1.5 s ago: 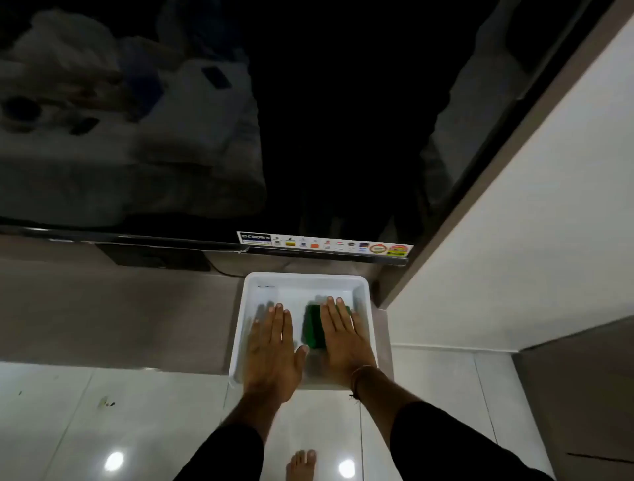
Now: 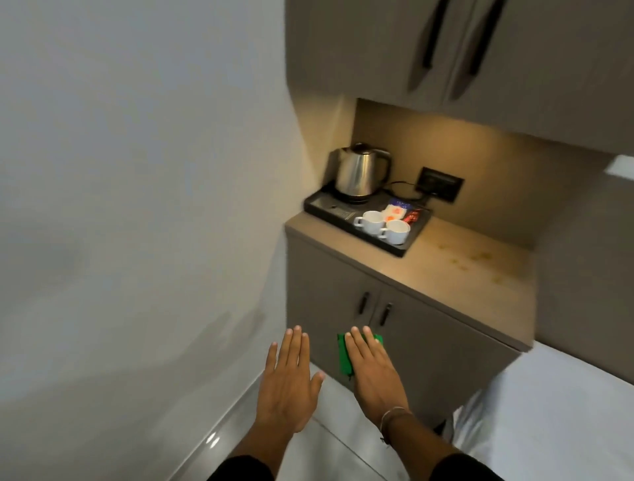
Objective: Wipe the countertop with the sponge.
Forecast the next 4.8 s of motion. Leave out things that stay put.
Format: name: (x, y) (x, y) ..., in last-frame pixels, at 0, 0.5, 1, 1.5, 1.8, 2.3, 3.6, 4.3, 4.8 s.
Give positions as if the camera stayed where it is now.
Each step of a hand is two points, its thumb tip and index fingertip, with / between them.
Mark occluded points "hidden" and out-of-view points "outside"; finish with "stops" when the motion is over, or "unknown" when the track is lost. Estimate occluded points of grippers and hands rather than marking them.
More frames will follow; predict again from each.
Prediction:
green sponge: (358, 353) (473, 298) (482, 290) (507, 291) (494, 293) (487, 274) (464, 248) (463, 263) (485, 252)
left hand: (329, 364)/(308, 327) (424, 289)/(414, 261) (442, 276)/(434, 254) stops
right hand: (368, 365)/(358, 325) (470, 310)/(472, 281) (471, 302)/(478, 274) (502, 304)/(505, 278) (501, 307)/(491, 279) (493, 288)/(481, 264) (468, 259)/(455, 238) (466, 278)/(456, 253) (476, 263)/(475, 244)

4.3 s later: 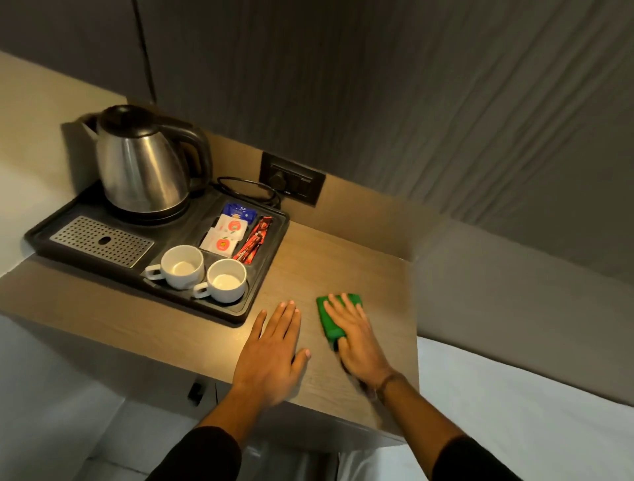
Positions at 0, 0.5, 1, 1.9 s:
green sponge: (338, 315) (364, 286) (384, 326) (315, 380)
left hand: (307, 349)/(296, 310) (308, 348)/(296, 309) (307, 349)/(295, 309) (253, 427)/(232, 373)
right hand: (343, 337)/(328, 301) (354, 304)/(352, 272) (383, 345)/(378, 308) (314, 402)/(304, 357)

